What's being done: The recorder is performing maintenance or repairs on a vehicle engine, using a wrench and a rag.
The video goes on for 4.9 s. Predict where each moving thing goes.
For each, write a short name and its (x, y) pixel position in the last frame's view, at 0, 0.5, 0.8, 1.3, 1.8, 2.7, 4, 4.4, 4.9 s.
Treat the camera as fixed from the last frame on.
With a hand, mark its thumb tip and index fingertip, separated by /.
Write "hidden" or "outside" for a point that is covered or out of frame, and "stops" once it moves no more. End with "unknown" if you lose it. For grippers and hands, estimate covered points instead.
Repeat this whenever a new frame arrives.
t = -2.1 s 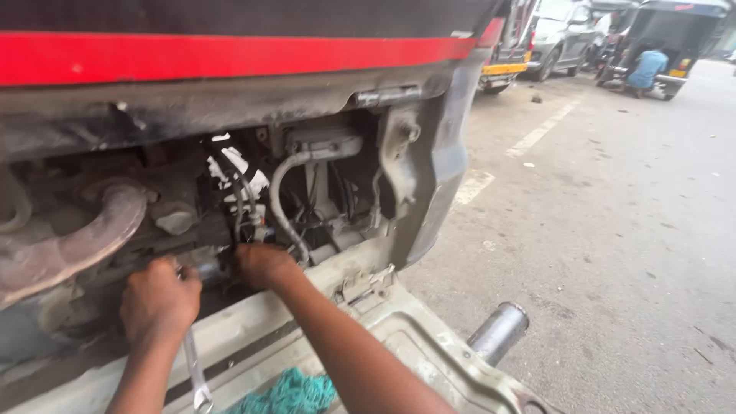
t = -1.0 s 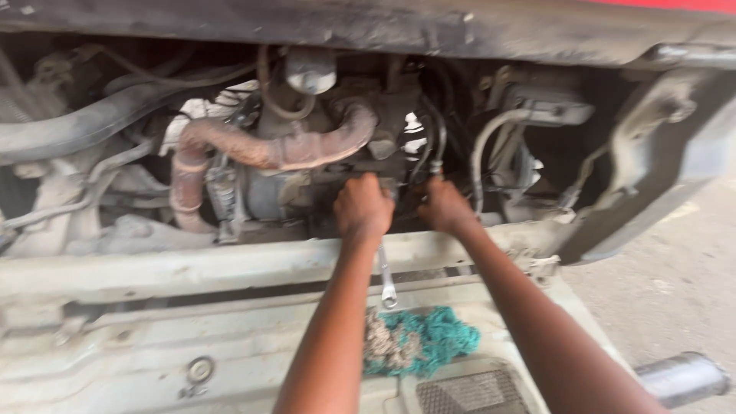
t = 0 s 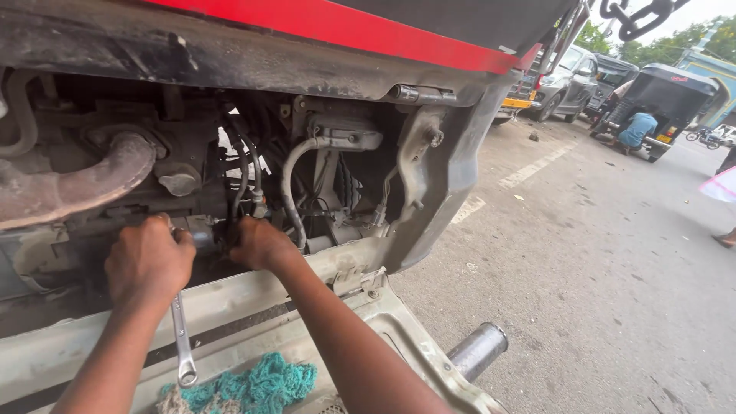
silver ring wrench: (177, 310) (185, 308) (186, 311) (203, 309) (199, 303) (186, 295) (157, 308) stops
left hand: (182, 232)/(170, 234) (189, 234)/(176, 234) (190, 236)/(177, 235) (198, 231)/(186, 233) (192, 227)/(179, 230) (187, 230)/(171, 229) (165, 234)/(153, 236) (166, 240)/(152, 237) (167, 241)/(153, 241)
right hand: (233, 255)/(235, 237) (226, 254)/(236, 239) (222, 258)/(238, 239) (245, 252)/(243, 234) (250, 248)/(249, 231) (229, 252)/(237, 227) (212, 255)/(216, 235) (207, 259)/(217, 240) (207, 261)/(219, 241)

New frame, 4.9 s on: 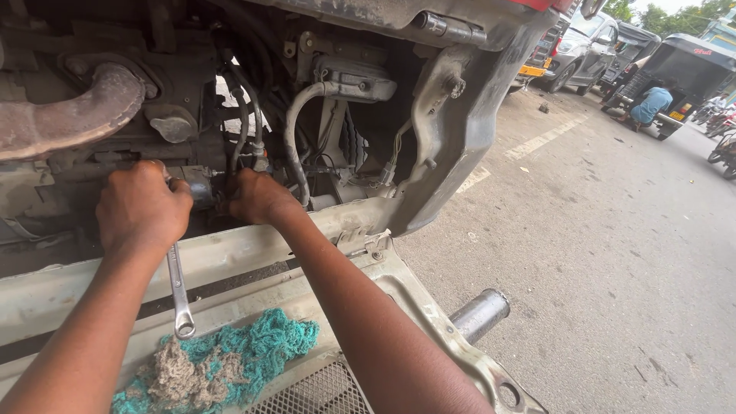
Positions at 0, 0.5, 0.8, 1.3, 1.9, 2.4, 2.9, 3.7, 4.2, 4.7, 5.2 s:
silver ring wrench: (174, 259) (212, 257) (212, 249) (214, 245) (212, 243) (210, 244) (209, 245) (210, 246) (208, 247) (194, 264) (191, 260)
left hand: (182, 186)/(167, 186) (206, 179)/(194, 182) (207, 176)/(193, 179) (208, 170)/(193, 173) (206, 169)/(193, 173) (205, 171)/(192, 177) (203, 170)/(190, 175) (206, 173)/(193, 178) (205, 173)/(192, 179) (202, 184)/(185, 191) (199, 184)/(184, 187)
right hand: (221, 211)/(232, 192) (238, 207)/(240, 186) (240, 206)/(240, 183) (260, 201)/(248, 183) (254, 198)/(247, 183) (245, 199)/(246, 187) (243, 200)/(246, 190) (246, 199)/(252, 183) (241, 202)/(247, 191) (232, 208)/(241, 191) (235, 210)/(248, 189)

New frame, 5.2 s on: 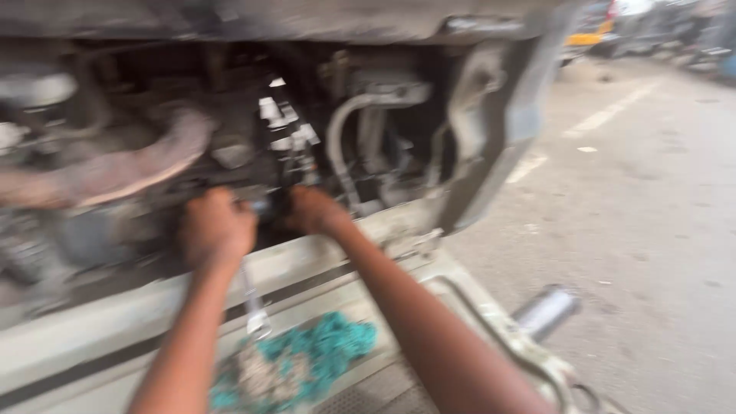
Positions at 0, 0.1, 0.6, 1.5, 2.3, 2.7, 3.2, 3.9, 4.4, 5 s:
silver ring wrench: (246, 278) (255, 272) (259, 268) (259, 269) (246, 281) (243, 276) (245, 293) (245, 288) (265, 249) (273, 252)
small metal socket: hidden hidden hidden hidden hidden hidden outside (559, 237) (302, 228) (314, 211)
left hand: (247, 207)/(235, 212) (247, 202)/(235, 204) (250, 199)/(238, 203) (248, 198)/(237, 204) (252, 202)/(237, 197) (249, 195)/(240, 203) (254, 202)/(242, 201) (248, 196)/(240, 199) (267, 187)/(281, 194) (278, 186)/(300, 207)
right hand: (283, 227)/(293, 205) (283, 224)/(289, 201) (283, 220)/(292, 207) (292, 196)/(307, 190) (309, 209)/(302, 191) outside outside (330, 373)/(328, 360) (313, 236)/(316, 233) (283, 299)/(290, 282)

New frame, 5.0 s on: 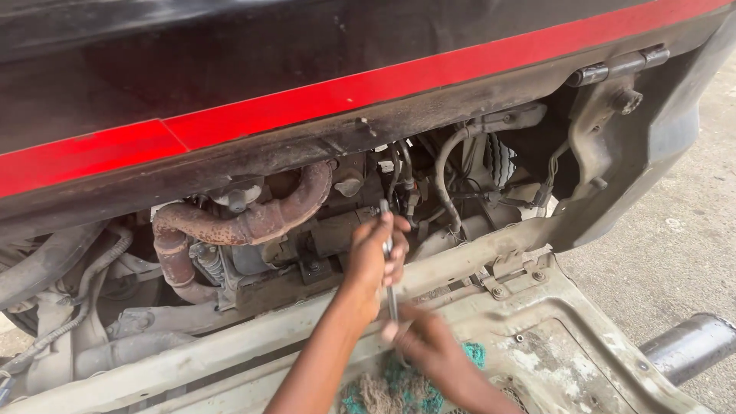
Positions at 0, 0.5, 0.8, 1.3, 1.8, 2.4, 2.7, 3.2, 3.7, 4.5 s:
silver ring wrench: (389, 276) (408, 317) (405, 309) (440, 304) (520, 229) (473, 209) (455, 201) (430, 191) (446, 194) (432, 197)
small metal socket: (419, 230) (421, 215) (419, 219) (417, 217) (422, 219) hidden hidden hidden hidden hidden
left hand: (391, 218)/(410, 236) (416, 215)/(420, 201) (414, 227)/(423, 209) (412, 227)/(420, 208) (410, 219)/(425, 214) (407, 217)/(410, 220) (410, 217)/(414, 221) stops
right hand: (400, 318)/(404, 301) (406, 325)/(403, 324) (397, 327)/(403, 340) (430, 323)/(430, 333) (511, 230)/(507, 236) (433, 172)/(432, 171) (432, 173)/(431, 167) (427, 180)/(431, 171) (440, 156)/(434, 158) (428, 168)/(427, 161)

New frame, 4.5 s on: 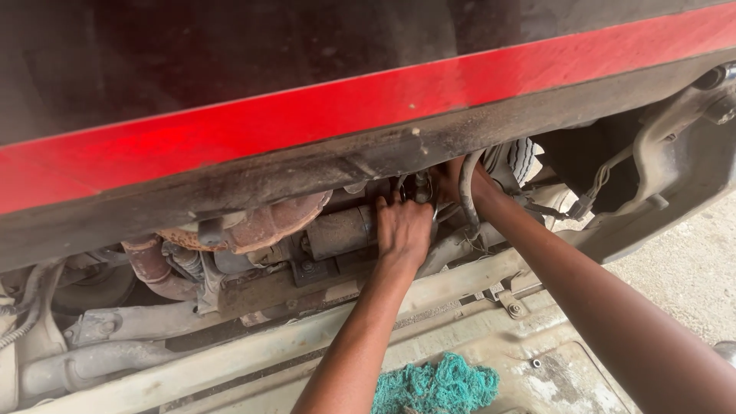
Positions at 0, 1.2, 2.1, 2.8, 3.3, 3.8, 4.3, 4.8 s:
silver ring wrench: (438, 201) (430, 187) (438, 191) (496, 199) (651, 359) outside outside outside
left hand: (415, 222)/(417, 225) (421, 227)/(418, 230) (423, 229)/(424, 226) (411, 220)/(412, 215) (423, 227)/(413, 222) (411, 209)/(407, 209) (415, 222)/(407, 213) (408, 206)/(406, 210)
right hand: (437, 167)/(435, 158) (458, 163)/(453, 151) (434, 142)/(430, 132) (485, 197)/(482, 207) (650, 363)/(625, 351) unknown

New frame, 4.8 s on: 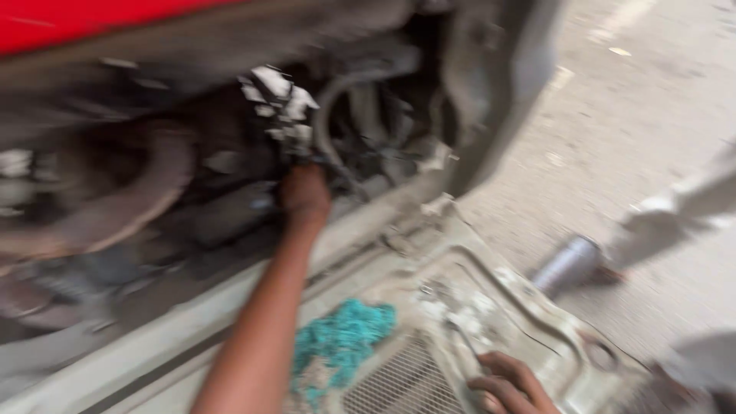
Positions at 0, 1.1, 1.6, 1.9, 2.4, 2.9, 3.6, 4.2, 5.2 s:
silver ring wrench: (483, 366) (301, 176) (323, 181) (332, 183) (335, 183) (327, 186) (328, 196) (314, 194) (331, 198)
left hand: (312, 173)/(312, 178) (319, 168)/(310, 155) (319, 163)/(316, 144) (326, 163)/(322, 149) (293, 164)/(306, 147) (325, 171)/(320, 162) (268, 121)/(250, 103) (305, 175)/(293, 171) (304, 179)/(298, 177)
right hand: (479, 387)/(474, 378) (264, 172)/(271, 159) (289, 175)/(299, 150) (278, 173)/(292, 159) (287, 174)/(294, 154) (286, 178)/(287, 153) (285, 183)/(282, 161) (282, 184)/(280, 166) (294, 200)/(302, 178)

